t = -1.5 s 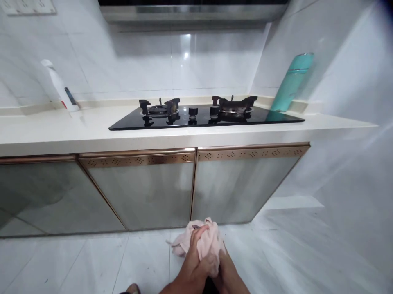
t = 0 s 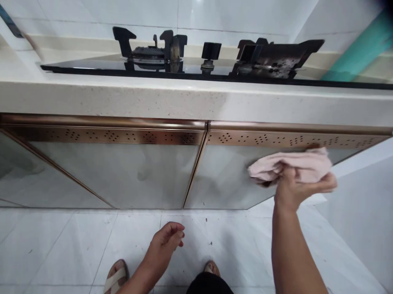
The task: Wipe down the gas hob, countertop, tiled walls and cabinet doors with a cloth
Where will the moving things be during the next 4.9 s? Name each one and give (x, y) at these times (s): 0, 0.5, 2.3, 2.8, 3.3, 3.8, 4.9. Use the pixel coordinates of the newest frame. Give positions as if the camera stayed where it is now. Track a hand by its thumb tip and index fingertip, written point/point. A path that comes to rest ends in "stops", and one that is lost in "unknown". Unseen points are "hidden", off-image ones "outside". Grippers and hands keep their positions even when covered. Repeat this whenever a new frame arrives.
pink cloth: (291, 166) (214, 198) hidden (168, 190) (203, 146) (129, 141) (107, 155)
left hand: (183, 231)/(183, 231) (189, 232)/(187, 233) (183, 245)/(185, 243) (146, 211)/(150, 202) (163, 163)/(148, 137) (119, 161)/(94, 142) (81, 155)/(75, 146)
right hand: (280, 171)/(315, 172) (210, 202)/(209, 198) unknown

